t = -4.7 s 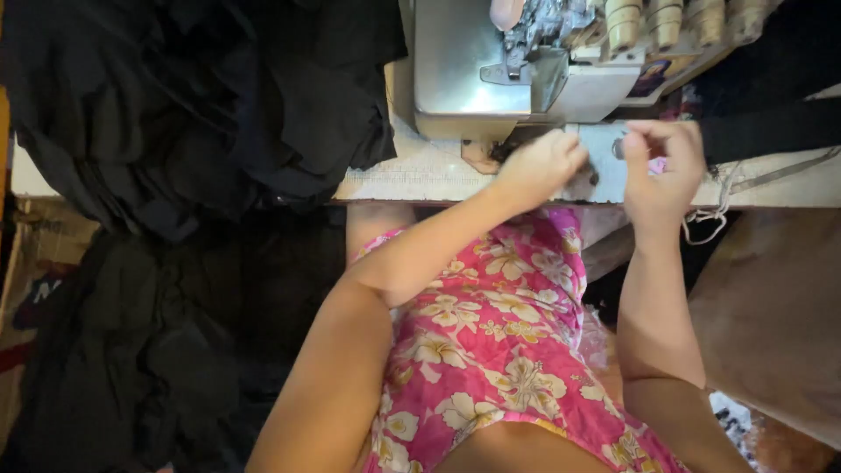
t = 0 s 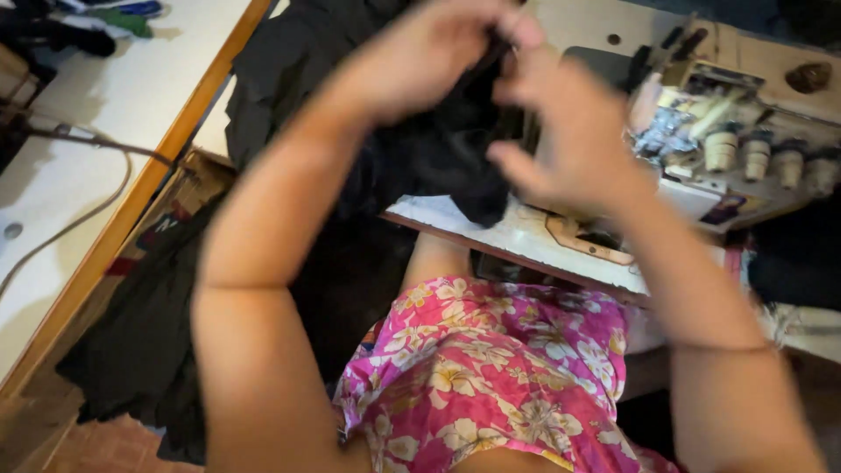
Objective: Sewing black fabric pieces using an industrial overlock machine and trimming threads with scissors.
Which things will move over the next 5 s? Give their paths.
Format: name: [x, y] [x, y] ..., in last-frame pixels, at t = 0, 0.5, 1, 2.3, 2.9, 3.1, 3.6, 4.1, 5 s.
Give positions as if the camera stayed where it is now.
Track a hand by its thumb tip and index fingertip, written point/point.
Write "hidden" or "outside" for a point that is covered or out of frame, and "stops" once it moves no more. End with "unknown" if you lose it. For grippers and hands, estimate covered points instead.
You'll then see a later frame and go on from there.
black garment: [440, 138] [545, 120] [503, 132] [614, 157] [578, 130] stops
black fabric band: hidden hidden hidden hidden outside outside outside outside [615, 242]
right hand: [490, 153]/[489, 96] [647, 113]/[684, 74] [553, 209]/[572, 173] [611, 227]/[617, 227] [771, 279]/[777, 270] [762, 279]/[772, 273] [773, 285]/[776, 272] outside [614, 251]/[627, 255]

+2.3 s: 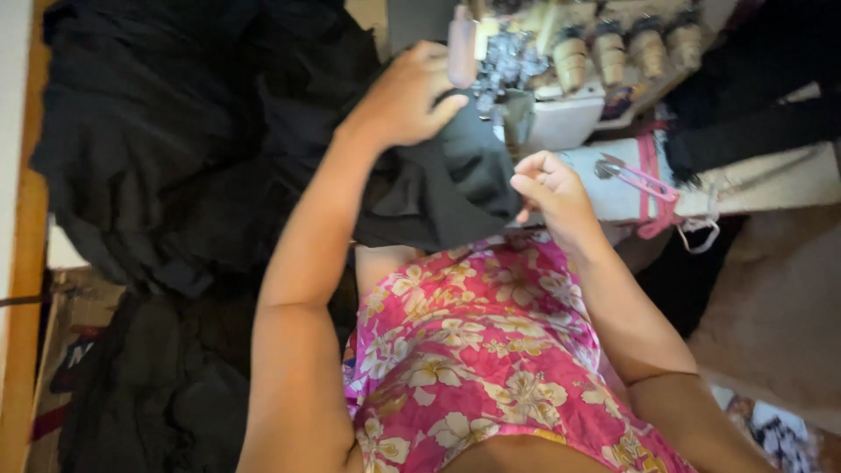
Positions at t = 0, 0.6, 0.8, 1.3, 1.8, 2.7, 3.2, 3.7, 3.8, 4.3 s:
black garment: [427, 177] [371, 165] stops
black fabric band: hidden [775, 131] [775, 131] [773, 135] outside [510, 214] [513, 250] [516, 230] [519, 231] [525, 230]
left hand: [465, 101]/[469, 84] [384, 171]/[399, 174] [374, 189]/[387, 191] [374, 203]/[385, 204] [374, 205]/[385, 205] [512, 217]/[509, 223] [482, 230]/[467, 237] [480, 229]/[490, 204] [482, 224]/[493, 206] [484, 203]/[473, 223]
right hand: [515, 179]/[523, 175] [693, 160]/[696, 149] [685, 164]/[692, 154] [697, 165]/[696, 150] outside [518, 216]/[531, 217] [555, 232]/[547, 248] [561, 234]/[536, 207] [562, 228]/[540, 210] [558, 198]/[548, 210]

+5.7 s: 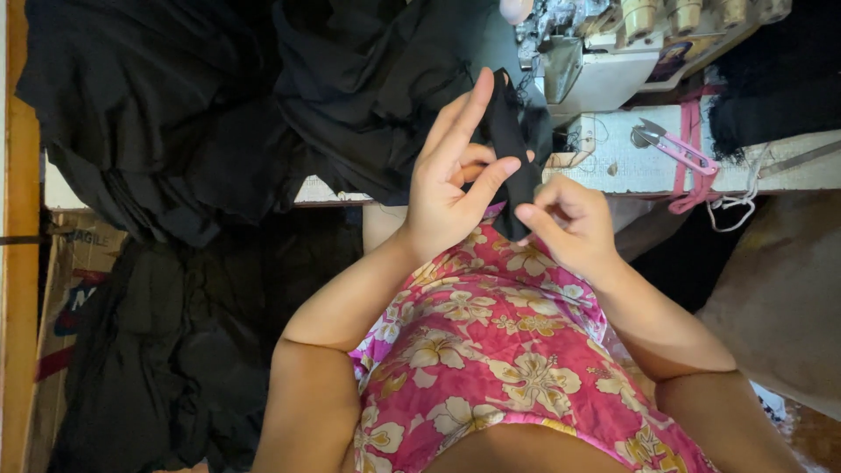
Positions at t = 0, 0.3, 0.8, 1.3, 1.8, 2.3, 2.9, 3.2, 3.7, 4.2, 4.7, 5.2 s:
black garment: [388, 92] [388, 92] [388, 92] [388, 92] [388, 92] [425, 113] [433, 115] [430, 114] [427, 113] [434, 132] [388, 48] [442, 80]
black fabric band: [513, 158] [530, 159] [565, 222] [567, 195] [549, 171] [522, 94] [499, 104] [501, 106] [504, 110] [506, 109] [522, 108] [529, 95]
left hand: [510, 160]/[487, 87] [525, 187]/[527, 126] [550, 206]/[528, 217] [543, 187]/[505, 190] [521, 146]/[519, 150] [506, 42]/[490, 51] [472, 61]/[469, 66] [481, 58]/[477, 60] [486, 63]/[477, 59] [484, 58]/[482, 39] [484, 89]/[504, 59] [496, 39]/[502, 7]
right hand: [521, 211]/[537, 221] [545, 164]/[541, 160] [594, 210]/[612, 217] [607, 194]/[607, 190] [593, 181]/[602, 179] [534, 123]/[545, 131] [518, 132]/[525, 137] [520, 132]/[529, 137] [530, 138]/[537, 152] [532, 137]/[544, 127] [547, 145]/[513, 84] [537, 118]/[558, 92]

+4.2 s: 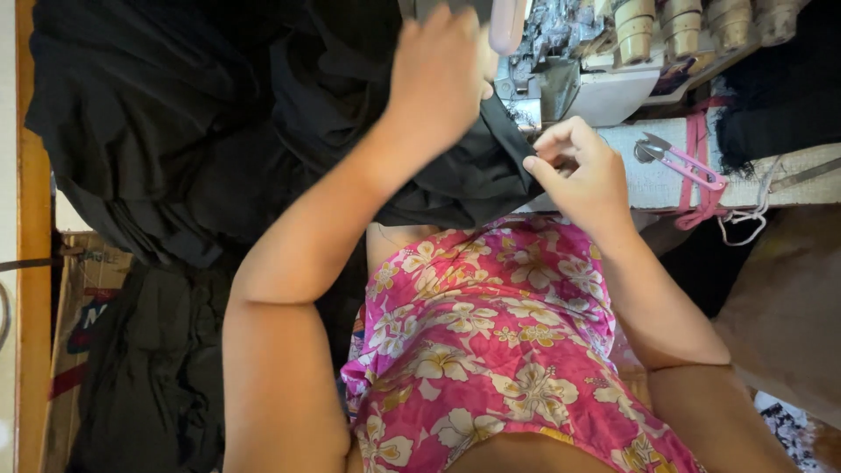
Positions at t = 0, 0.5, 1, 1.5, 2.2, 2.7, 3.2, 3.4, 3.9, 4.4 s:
black garment: [427, 177] [378, 112] [432, 138] [426, 135] [424, 133] [440, 122] [394, 168] [413, 185] [390, 189] [422, 155]
black fabric band: [506, 134] [521, 135] [528, 120] [518, 114] [516, 106] [523, 112] [465, 130] [467, 104] [452, 135] [471, 126]
left hand: [483, 82]/[481, 64] [482, 116]/[503, 86] [494, 66]/[500, 33] [496, 52]/[512, 5] [494, 41]/[505, 4] [454, 141]/[444, 99] [447, 186]/[450, 113] [400, 135]/[438, 86] [385, 151]/[436, 136] [419, 169]/[438, 124]
right hand: [533, 161]/[544, 152] [547, 171]/[512, 110] [538, 143]/[558, 116] [533, 138]/[564, 132] [533, 126]/[572, 128] [534, 115]/[568, 125] [507, 136]/[509, 146] [532, 105]/[530, 125] [485, 154]/[503, 133] [473, 126]/[499, 97]

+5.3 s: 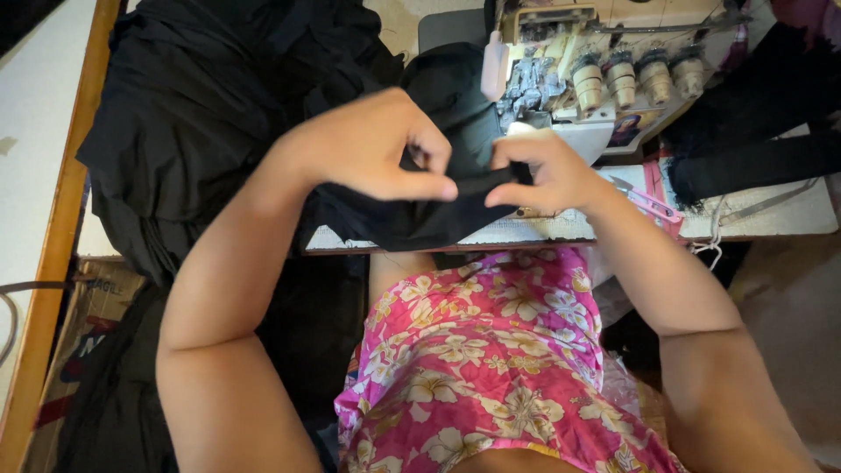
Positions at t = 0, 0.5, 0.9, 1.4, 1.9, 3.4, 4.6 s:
black garment: [427, 204] [409, 201] [407, 179] [414, 198] [438, 132] [392, 131] [386, 138]
black fabric band: [476, 181] [486, 175] [487, 128] [494, 146] [473, 173] [437, 140] [414, 151]
left hand: [447, 190]/[421, 187] [455, 175]/[422, 184] [443, 122]/[424, 118] [440, 174]/[485, 144] [440, 213]/[421, 191] [374, 179]/[351, 171] [357, 152]/[343, 157]
right hand: [485, 197]/[502, 182] [511, 179]/[542, 184] [523, 142]/[543, 160] [522, 143]/[519, 132] [482, 170]/[503, 172] [406, 211]/[401, 206] [435, 162]/[451, 153]

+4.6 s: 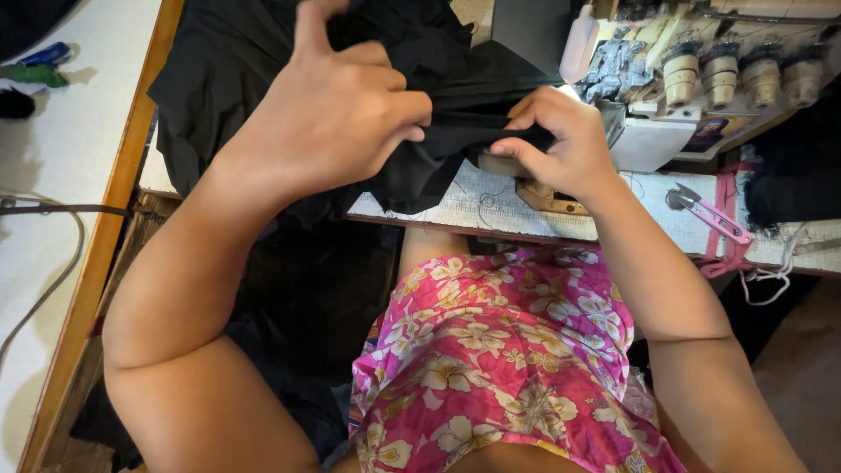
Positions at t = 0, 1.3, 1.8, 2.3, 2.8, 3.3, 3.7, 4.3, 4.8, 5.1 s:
black garment: [447, 112] [470, 112] [467, 152] [457, 134] [467, 73] [461, 143] [450, 88] [448, 70] [438, 70] [444, 74]
black fabric band: [473, 129] [565, 191] [563, 163] [550, 126] [541, 157] [530, 154] [550, 173] [564, 152] [546, 139] [545, 134]
left hand: [417, 122]/[402, 125] [550, 178]/[534, 170] [542, 141]/[535, 135] [528, 89]/[517, 93] [540, 172]/[527, 157] [465, 120]/[451, 121] [512, 212]/[490, 164] [490, 96]/[504, 114] [520, 155]/[508, 127] [526, 167]/[516, 161]
right hand: [492, 143]/[510, 136] [545, 260]/[555, 258] [549, 213]/[558, 217] [557, 153]/[562, 155] [549, 176]/[556, 170] [562, 177]/[581, 182] [570, 192]/[580, 193] [562, 187]/[567, 188] [571, 142]/[572, 140] [540, 164]/[544, 160]

